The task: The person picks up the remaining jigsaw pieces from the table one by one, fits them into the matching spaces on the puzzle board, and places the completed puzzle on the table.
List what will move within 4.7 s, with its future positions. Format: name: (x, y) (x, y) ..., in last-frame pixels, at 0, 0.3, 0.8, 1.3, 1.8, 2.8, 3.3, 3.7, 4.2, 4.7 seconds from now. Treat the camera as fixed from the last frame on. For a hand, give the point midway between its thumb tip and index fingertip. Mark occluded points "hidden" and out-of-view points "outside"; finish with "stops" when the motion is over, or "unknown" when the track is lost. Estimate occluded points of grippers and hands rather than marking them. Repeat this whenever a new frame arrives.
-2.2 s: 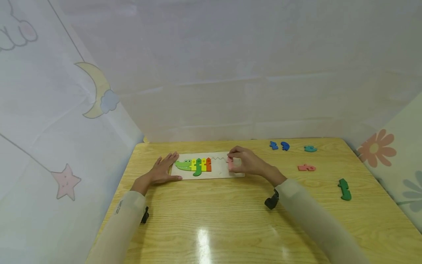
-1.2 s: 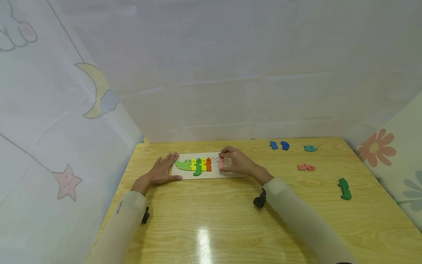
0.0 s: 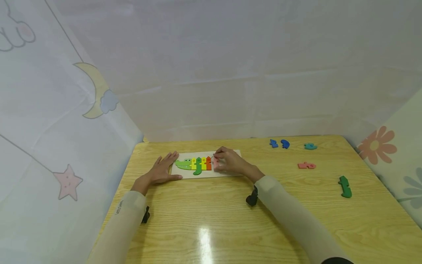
right hand: (218, 163) (216, 163) (215, 164) (215, 165) (215, 164) (217, 164) (220, 163) (223, 163) (229, 163) (235, 162)

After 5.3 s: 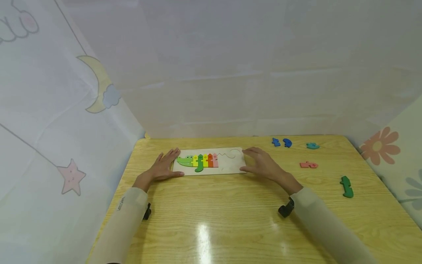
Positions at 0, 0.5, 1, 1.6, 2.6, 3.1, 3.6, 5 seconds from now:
right hand: (246, 161) (255, 161) (264, 162) (278, 163) (297, 164) (304, 166) (310, 166) (311, 166)

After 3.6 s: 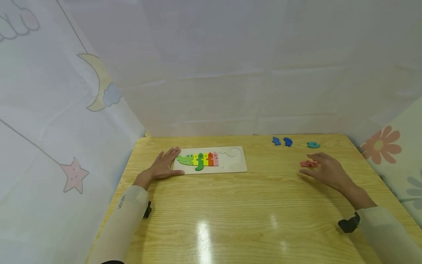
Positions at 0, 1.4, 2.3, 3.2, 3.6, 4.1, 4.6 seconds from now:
salmon pink jigsaw piece: (309, 164) (307, 164) (303, 164) (302, 164) (301, 163) (299, 162) (295, 159)
right hand: (310, 165) (311, 165) (307, 165) (307, 166) (307, 164) (304, 163) (300, 159)

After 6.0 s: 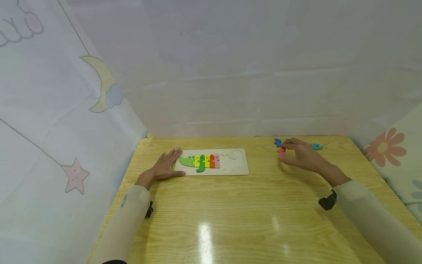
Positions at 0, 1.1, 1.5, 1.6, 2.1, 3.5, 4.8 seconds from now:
salmon pink jigsaw piece: (282, 153) (267, 151) (262, 153) (261, 154) (256, 155) (235, 156) (226, 159)
right hand: (286, 155) (271, 153) (265, 155) (264, 155) (259, 155) (238, 158) (229, 160)

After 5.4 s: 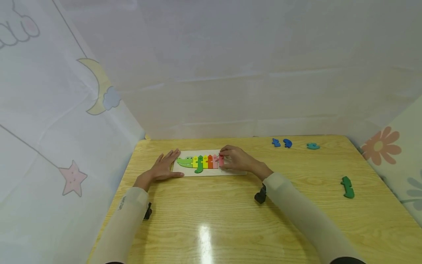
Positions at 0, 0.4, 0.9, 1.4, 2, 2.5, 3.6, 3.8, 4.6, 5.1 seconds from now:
right hand: (224, 163) (223, 163) (223, 163) (223, 164) (224, 165) (224, 164) (232, 163) (234, 164) (245, 166) (255, 168)

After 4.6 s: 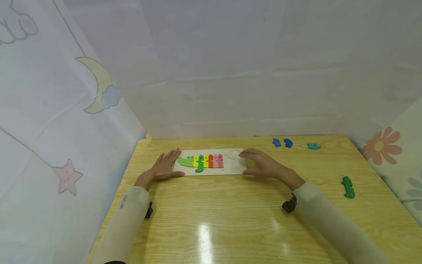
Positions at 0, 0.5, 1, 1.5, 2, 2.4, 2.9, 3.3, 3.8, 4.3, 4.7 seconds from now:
right hand: (246, 166) (255, 167) (265, 169) (276, 170) (287, 172) (293, 172) (302, 172) (309, 173) (316, 174) (324, 176) (331, 178)

